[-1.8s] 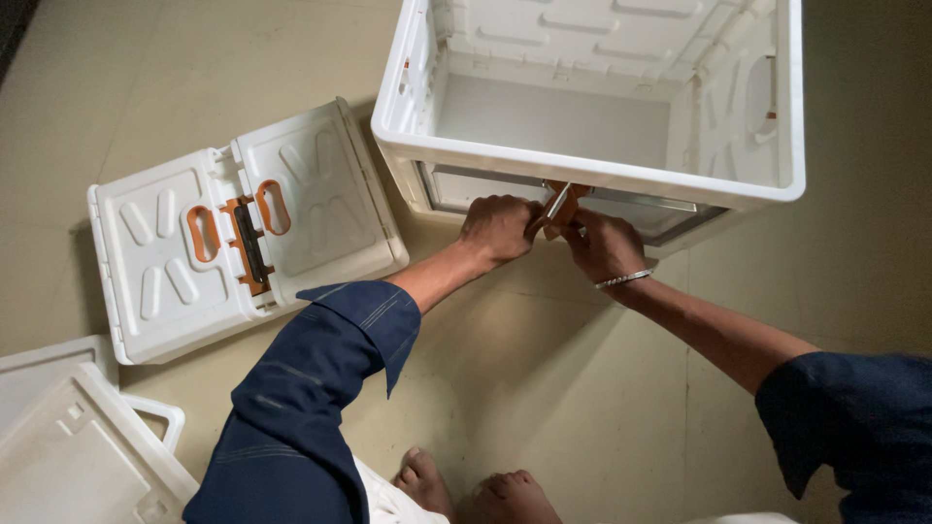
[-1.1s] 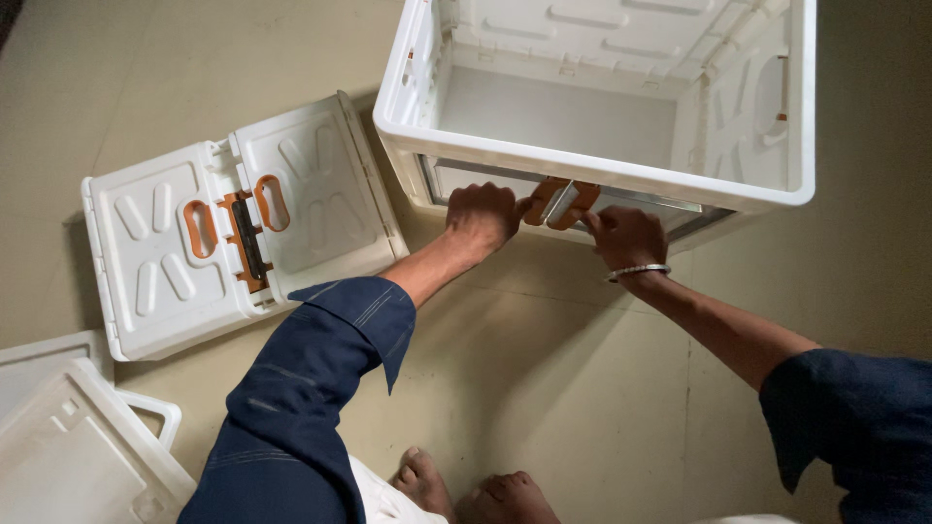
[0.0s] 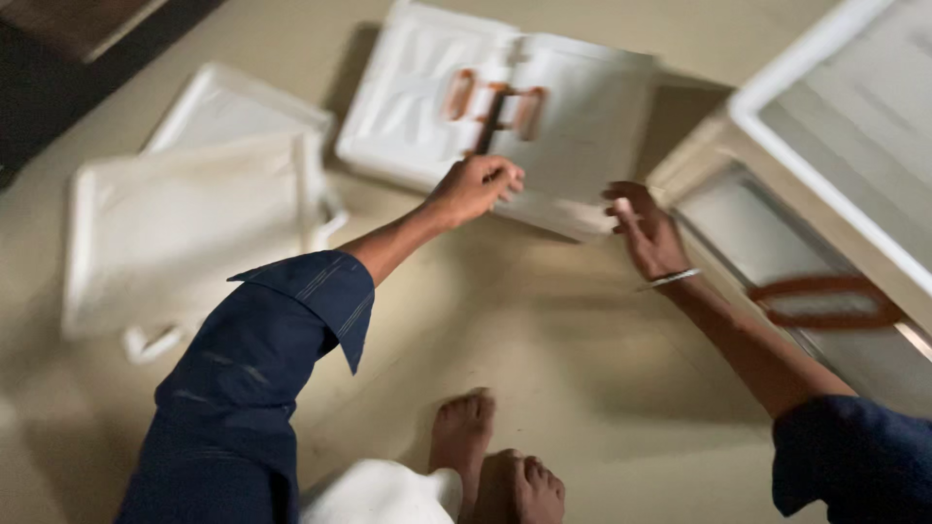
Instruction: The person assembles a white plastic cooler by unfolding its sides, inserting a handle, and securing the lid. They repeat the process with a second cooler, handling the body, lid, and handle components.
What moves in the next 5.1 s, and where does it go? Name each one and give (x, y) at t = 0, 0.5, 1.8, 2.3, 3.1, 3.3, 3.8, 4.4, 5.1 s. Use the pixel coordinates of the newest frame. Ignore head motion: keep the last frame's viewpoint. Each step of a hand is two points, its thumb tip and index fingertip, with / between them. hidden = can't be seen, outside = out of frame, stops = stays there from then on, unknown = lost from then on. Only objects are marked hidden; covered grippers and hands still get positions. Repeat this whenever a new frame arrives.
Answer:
stained white plastic lid: (192, 233) (192, 233) (179, 174) (167, 152) (253, 126) (300, 105) (374, 66) (495, 23) outside
left hand: (512, 171)/(521, 176) (184, 211)/(193, 202) (129, 323)/(133, 348) (130, 299)/(146, 316) (97, 251)/(112, 266) (91, 226)/(138, 233) (170, 146)/(215, 160) (288, 54)/(308, 79) outside/(403, 4)
right hand: (622, 200)/(612, 187) (386, 166)/(389, 155) (246, 189)/(250, 170) (250, 184)/(252, 167) (375, 133)/(378, 115) (413, 124)/(416, 101) (527, 52)/(516, 53) (686, 35)/(662, 37) (919, 35)/(855, 53)

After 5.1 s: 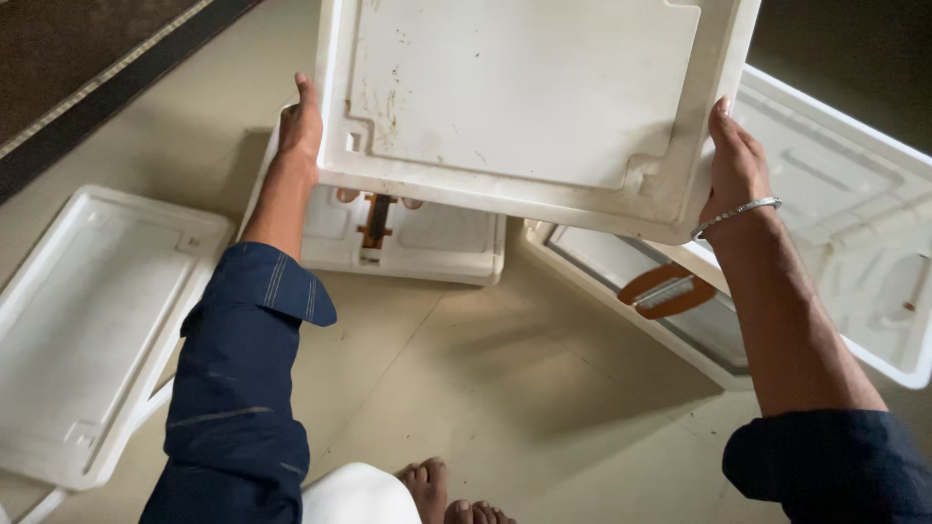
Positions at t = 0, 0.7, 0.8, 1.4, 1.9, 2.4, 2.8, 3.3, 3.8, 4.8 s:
stained white plastic lid: (524, 80) (772, 115) (786, 123) (825, 152) (842, 181) (846, 192) (850, 193) (845, 193) (844, 195) (828, 197)
left hand: (301, 74)/(311, 105) (552, 17)/(532, 48) (570, 27)/(546, 58) (630, 69)/(619, 109) (654, 100)/(627, 136) (657, 107)/(628, 141) (661, 110)/(633, 142) (664, 110)/(636, 142) (666, 112)/(639, 144) (651, 118)/(633, 144)
right hand: (726, 99)/(689, 113) outside outside outside outside outside outside outside outside outside

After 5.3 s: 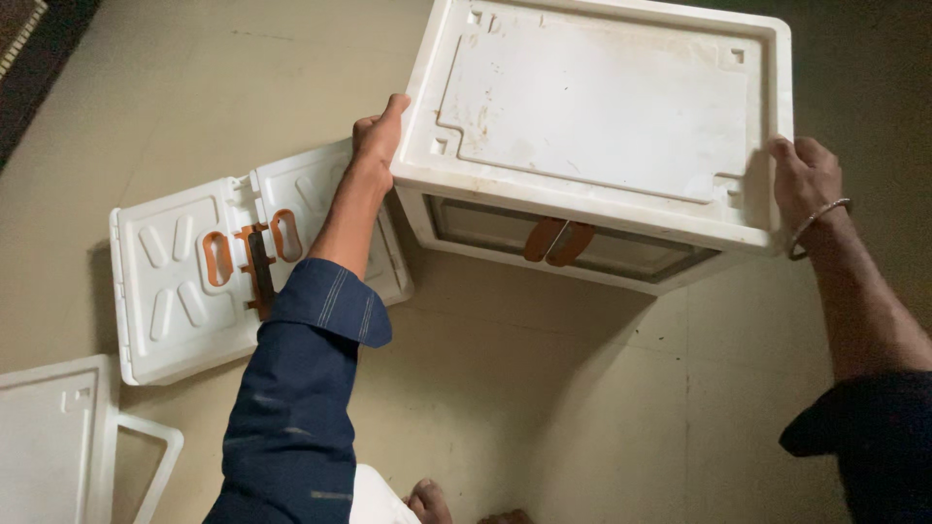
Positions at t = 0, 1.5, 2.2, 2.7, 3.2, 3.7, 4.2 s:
stained white plastic lid: (594, 106) (576, 156) (581, 154) (573, 152) (581, 152) (588, 152) (571, 147)
right hand: (782, 140)/(775, 152) (776, 121)/(763, 155) (777, 118)/(780, 156) (626, 101)/(636, 81) (573, 95)/(577, 88) (570, 96)/(578, 87) (638, 103)/(649, 108)

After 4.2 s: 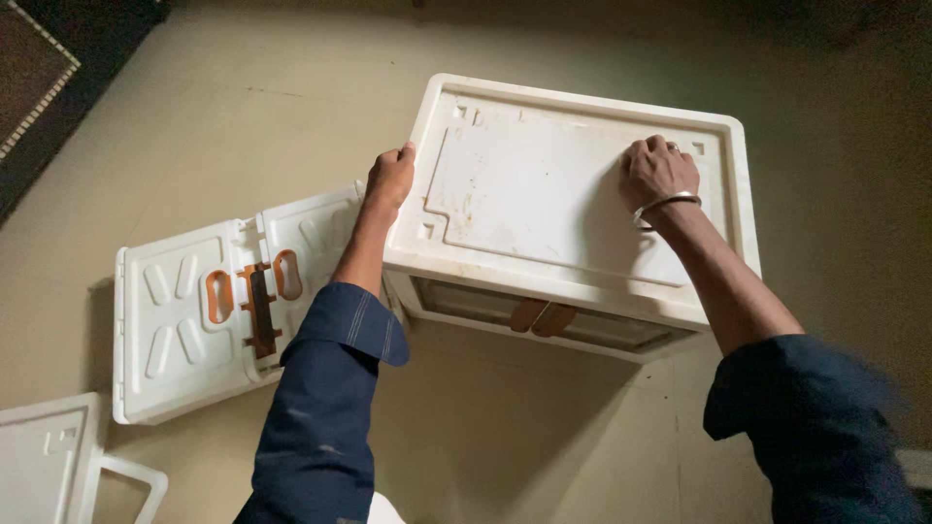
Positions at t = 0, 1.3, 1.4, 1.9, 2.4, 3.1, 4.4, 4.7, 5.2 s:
stained white plastic lid: (568, 192) (570, 187) (568, 186) (571, 185) (580, 184) (570, 184) (581, 176) (580, 174) (588, 174)
right hand: (630, 153)/(640, 158) (754, 167)/(747, 212) (749, 170)/(749, 203) (752, 168)/(751, 209) (772, 165)/(760, 205) (765, 168)/(749, 220) (763, 173)/(741, 211) (764, 172)/(739, 216) (783, 175)/(754, 218)

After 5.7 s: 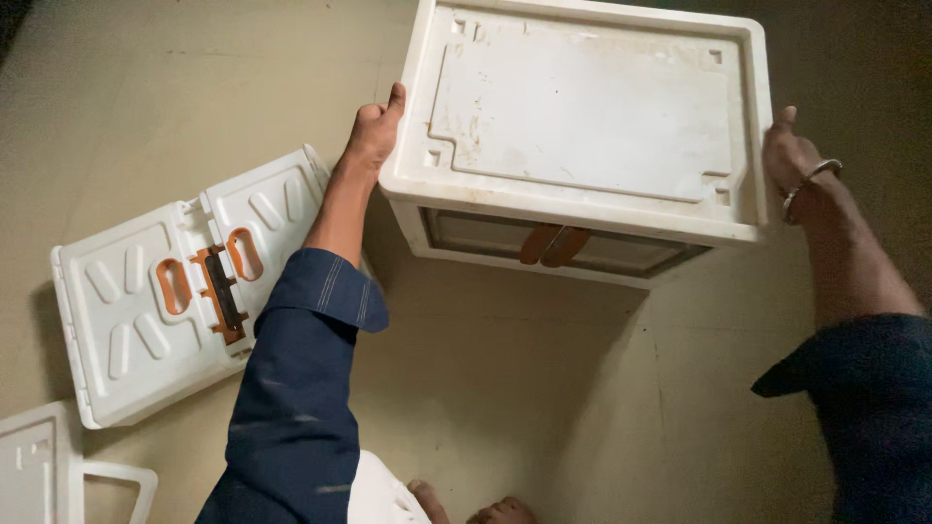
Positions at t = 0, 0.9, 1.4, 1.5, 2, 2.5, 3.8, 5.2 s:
white plastic storage box with orange door handles: (558, 240) (546, 237) (553, 224) (556, 220) (565, 214) (567, 208) (547, 169) (547, 169)
stained white plastic lid: (582, 111) (569, 104) (571, 96) (574, 93) (592, 92) (598, 85) (478, 124) (478, 124)
white collapsible box with orange side grips: (216, 287) (216, 287) (216, 287) (216, 287) (216, 287) (216, 287) (216, 287) (1, 352)
left hand: (400, 87)/(390, 130) (374, 152)/(379, 132) (393, 152)/(396, 134) (399, 150)/(402, 130) (418, 143)/(421, 119) (408, 139)/(420, 114) (250, 148)/(272, 134) (133, 347)/(111, 308)
right hand: (788, 109)/(761, 152) (734, 199)/(768, 163) (729, 225)/(765, 131) (730, 218)/(770, 133) (746, 219)/(792, 152) (753, 213)/(798, 167) (474, 175)/(486, 169) (182, 309)/(179, 277)

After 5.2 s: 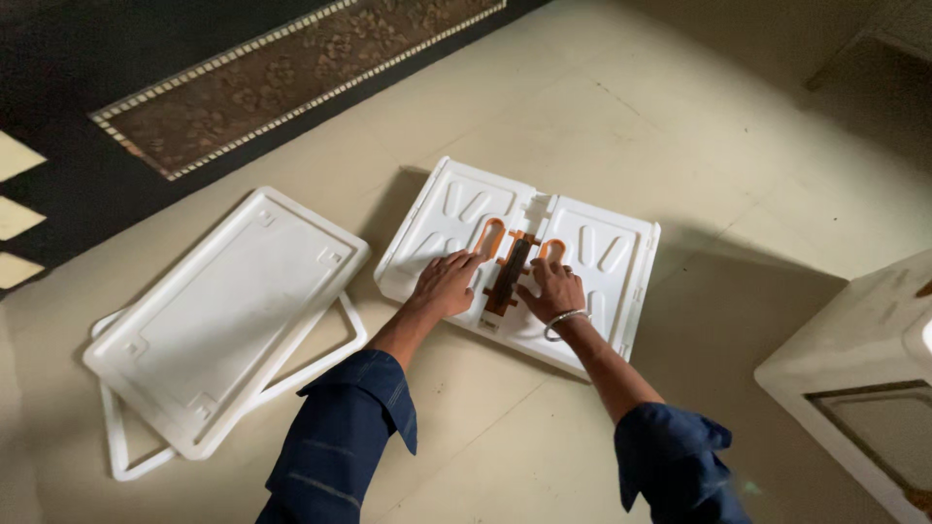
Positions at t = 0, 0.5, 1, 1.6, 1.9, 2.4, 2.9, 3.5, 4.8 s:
white collapsible box with orange side grips: (515, 268) (503, 266) (510, 326) (522, 340) (525, 349) (518, 359) (530, 363) (543, 355) (535, 317)
left hand: (469, 291)/(481, 255) (480, 287)/(476, 258) (497, 352)/(478, 319) (499, 338)/(468, 320) (463, 317)/(439, 306) (400, 301)/(386, 240) (409, 284)/(405, 259) (432, 330)/(442, 299) (513, 331)/(510, 317)
right hand: (519, 291)/(535, 267) (516, 289)/(518, 270) (517, 327)/(552, 307) (530, 347)/(562, 313) (540, 337)/(591, 303) (575, 324)/(614, 285) (695, 315)/(710, 290) (711, 297)/(731, 238) (543, 328)/(549, 317)

